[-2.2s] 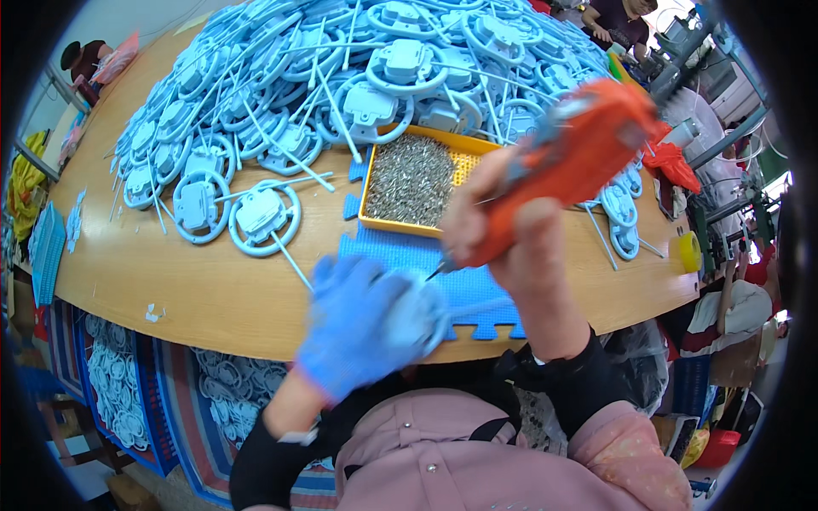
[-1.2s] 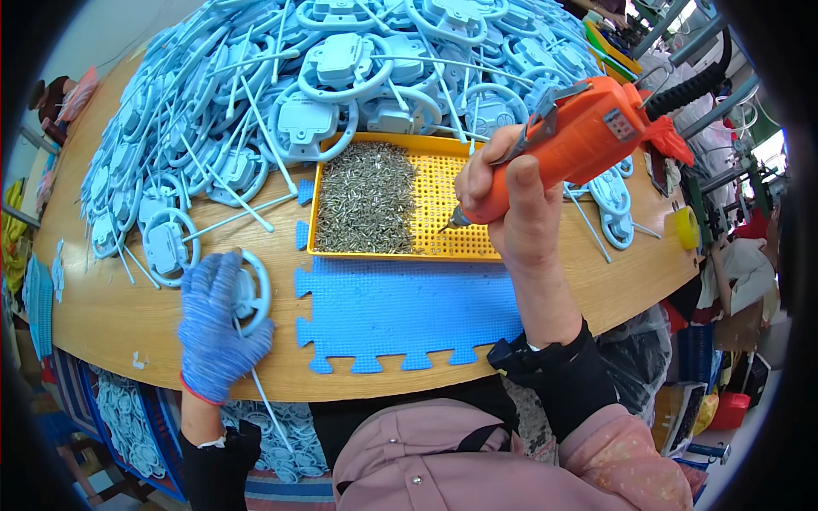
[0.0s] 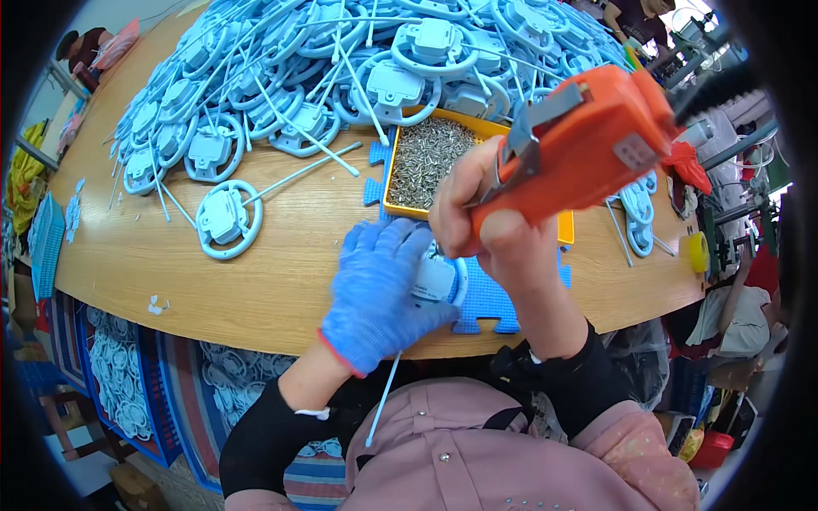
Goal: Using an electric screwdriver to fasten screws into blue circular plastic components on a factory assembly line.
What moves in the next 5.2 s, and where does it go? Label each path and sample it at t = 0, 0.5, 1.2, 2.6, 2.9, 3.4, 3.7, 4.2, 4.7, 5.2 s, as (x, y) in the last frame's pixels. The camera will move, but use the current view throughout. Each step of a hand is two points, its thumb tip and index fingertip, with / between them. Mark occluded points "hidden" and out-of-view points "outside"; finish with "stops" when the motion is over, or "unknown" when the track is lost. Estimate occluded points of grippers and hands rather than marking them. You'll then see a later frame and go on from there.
orange electric screwdriver: (569, 151) (644, 165) (631, 168) (515, 184) (665, 187) (667, 178) (637, 160) (650, 165) (636, 151) (626, 145)
blue plastic ring component with rod: (227, 218) (223, 210) (484, 245) (438, 284) (243, 480) hidden hidden hidden hidden hidden
blue plastic ring component with rod: hidden hidden hidden hidden hidden outside (293, 78) (298, 147) (444, 281) (492, 280)
left hand: (451, 300)/(430, 241) (222, 230)/(200, 188) (389, 324)/(402, 264) (455, 279)/(438, 239) (308, 318)/(292, 242) (346, 9)/outside (294, 115)/(274, 61) (305, 186)/(267, 112) (441, 344)/(439, 263) (482, 306)/(463, 249)
right hand: (493, 220)/(460, 183) (629, 183)/(593, 150) (616, 178)/(576, 157) (441, 276)/(430, 212) (661, 233)/(593, 185) (663, 202)/(620, 165) (637, 182)/(592, 151) (639, 173)/(603, 146) (621, 155)/(587, 135) (606, 140)/(585, 136)

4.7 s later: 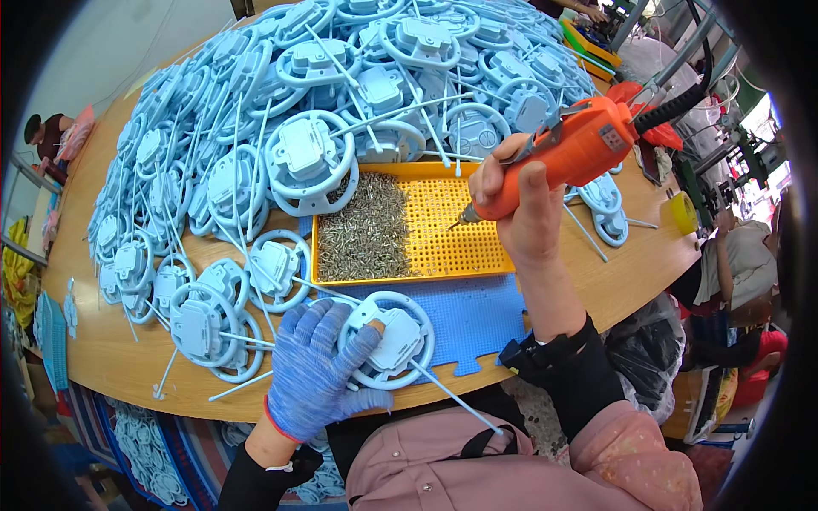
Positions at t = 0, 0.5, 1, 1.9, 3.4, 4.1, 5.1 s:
orange electric screwdriver: (562, 156) (548, 152) (546, 151) (573, 245) (526, 171) (402, 290) (557, 169)
blue plastic ring component with rod: (387, 339) (440, 325) (442, 320) (445, 319) (448, 327) stops
blue plastic ring component with rod: (326, 335) (330, 336) (326, 339) (328, 337) (351, 333) stops
blue plastic ring component with rod: (202, 326) (202, 326) (202, 326) (202, 326) (202, 326) (202, 326) (228, 386)
left hand: (396, 399)/(373, 326) (432, 355)/(399, 305) (436, 353)/(399, 302) (442, 348)/(411, 303) (371, 368)/(321, 318) (383, 357)/(336, 307) (243, 397)/(202, 364)
right hand: (540, 170)/(502, 152) (519, 157)/(499, 154) (517, 154)/(492, 147) (556, 300)/(488, 235) (504, 199)/(467, 181) (344, 381)/(340, 283) (527, 188)/(497, 165)

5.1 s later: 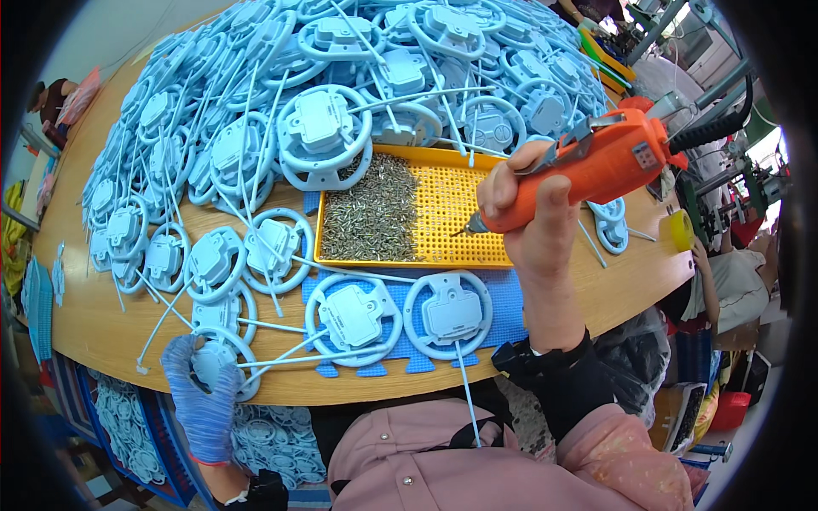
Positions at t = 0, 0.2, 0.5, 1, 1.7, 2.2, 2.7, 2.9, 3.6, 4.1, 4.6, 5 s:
orange electric screwdriver: (578, 169) (565, 164) (561, 161) (571, 171) (554, 174) (456, 258) (336, 234) (377, 245) (622, 245) (582, 275) (533, 367) (622, 291)
blue plastic ring component with rod: (217, 363) (210, 364) (288, 335) (344, 317) (344, 317) (347, 326) (347, 329) (343, 331) hidden hidden hidden hidden
left hand: (232, 375)/(191, 339) (213, 372)/(183, 336) (291, 360)/(267, 307) (366, 353)/(325, 288) (362, 345)/(335, 282) (377, 327)/(351, 277) (383, 321)/(350, 272) (382, 328)/(352, 275) (392, 379)/(366, 316) (449, 361)/(462, 310) (302, 437)/(275, 413) (270, 324)/(233, 266)
right hand: (549, 182)/(518, 158) (529, 173)/(507, 158) (525, 170)/(506, 173) (558, 200)/(500, 170) (508, 205)/(490, 179) (387, 431)/(327, 241) (255, 379)/(285, 249) (253, 359)/(284, 275) (587, 263)/(552, 226) (547, 286)/(537, 257) (511, 423)/(421, 336) (624, 309)/(583, 261)

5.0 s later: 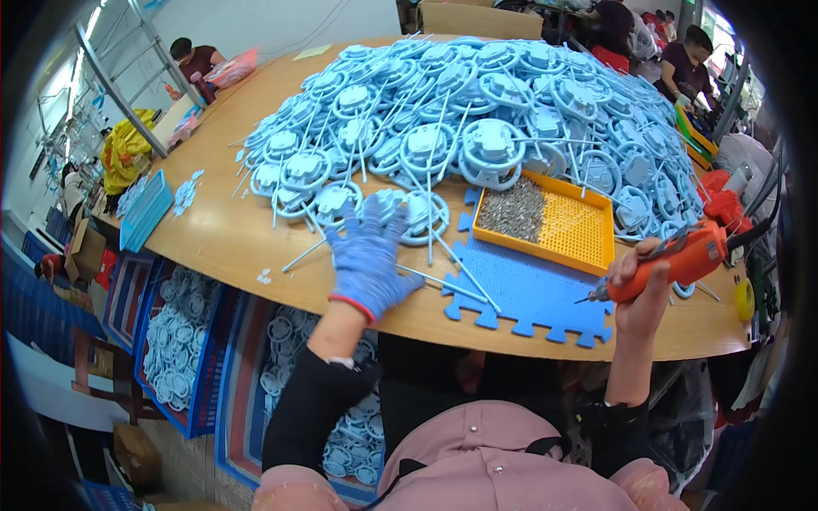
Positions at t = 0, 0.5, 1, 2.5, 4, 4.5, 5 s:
orange electric screwdriver: (667, 262) (662, 198) (644, 192) (618, 216) (621, 178) (622, 180) (489, 215)
blue plastic ring component with rod: (378, 261) (387, 269) (420, 307) (419, 312) (419, 312) (442, 306) (437, 310)
blue plastic ring component with rod: (381, 208) (405, 256) (496, 293) (512, 295) (306, 309) (337, 315) (337, 315)
left hand: (412, 269)/(406, 213) (390, 274)/(402, 253) (481, 339)/(504, 308) (521, 312)/(510, 267) (351, 312)/(319, 276) (466, 312)/(450, 265) (453, 326)/(428, 282)
right hand: (667, 267)/(643, 246) (653, 201)/(635, 187) (632, 200)/(606, 190) (604, 242)/(571, 224) (595, 184)/(586, 178) (655, 193)/(594, 169) (447, 263)/(426, 246)

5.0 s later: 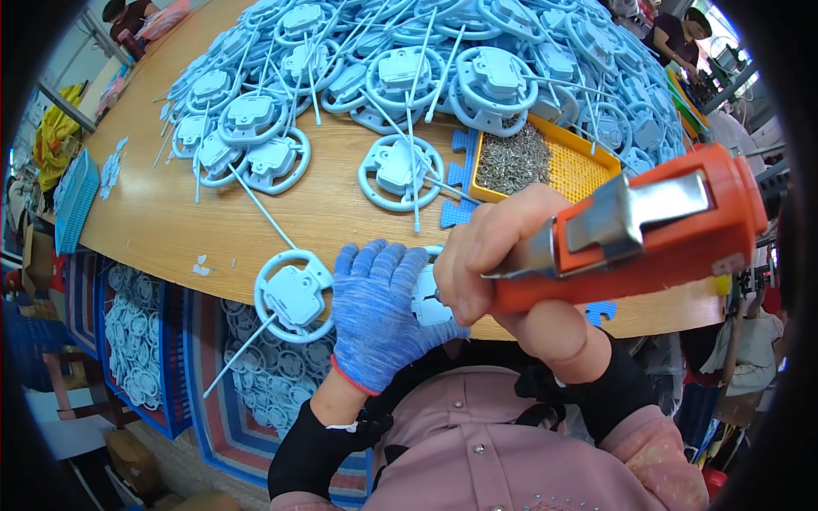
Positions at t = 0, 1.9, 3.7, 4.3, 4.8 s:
orange electric screwdriver: (620, 236) (681, 153) (684, 155) (672, 152) (688, 156)
blue plastic ring component with rod: (404, 77) (404, 77) (404, 77) (404, 77) (493, 258)
left hand: (456, 314)/(422, 259) (376, 241)/(345, 179) (567, 218)/(567, 194) (540, 236)/(538, 207) (518, 274)/(490, 218)
right hand: (564, 337)/(470, 255) (677, 168)/(638, 141) (673, 165)/(645, 138) (652, 161)/(629, 142) (700, 188)/(622, 143)

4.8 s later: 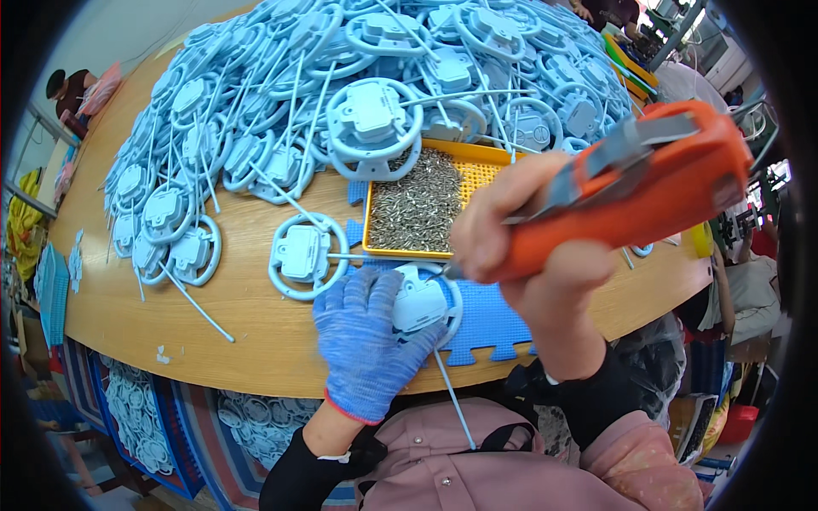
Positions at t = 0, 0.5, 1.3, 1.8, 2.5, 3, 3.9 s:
orange electric screwdriver: (607, 192) (526, 221) (563, 252) (525, 206) (620, 163) (615, 158) (605, 155)
blue plastic ring component with rod: (307, 254) (307, 254) (307, 254) (307, 254) (307, 254) (253, 269) (430, 304)
left hand: (437, 327)/(392, 277) (439, 328)/(401, 281) (434, 328)/(402, 282) (446, 325)/(405, 279) (301, 302)/(255, 249) (266, 295)/(243, 230) (437, 349)/(422, 286)
right hand: (617, 267)/(502, 186) (460, 314)/(431, 217) (591, 376)/(453, 243) (433, 297)/(422, 233) (607, 189)/(556, 153) (606, 187)/(545, 157) (600, 171)/(547, 150)

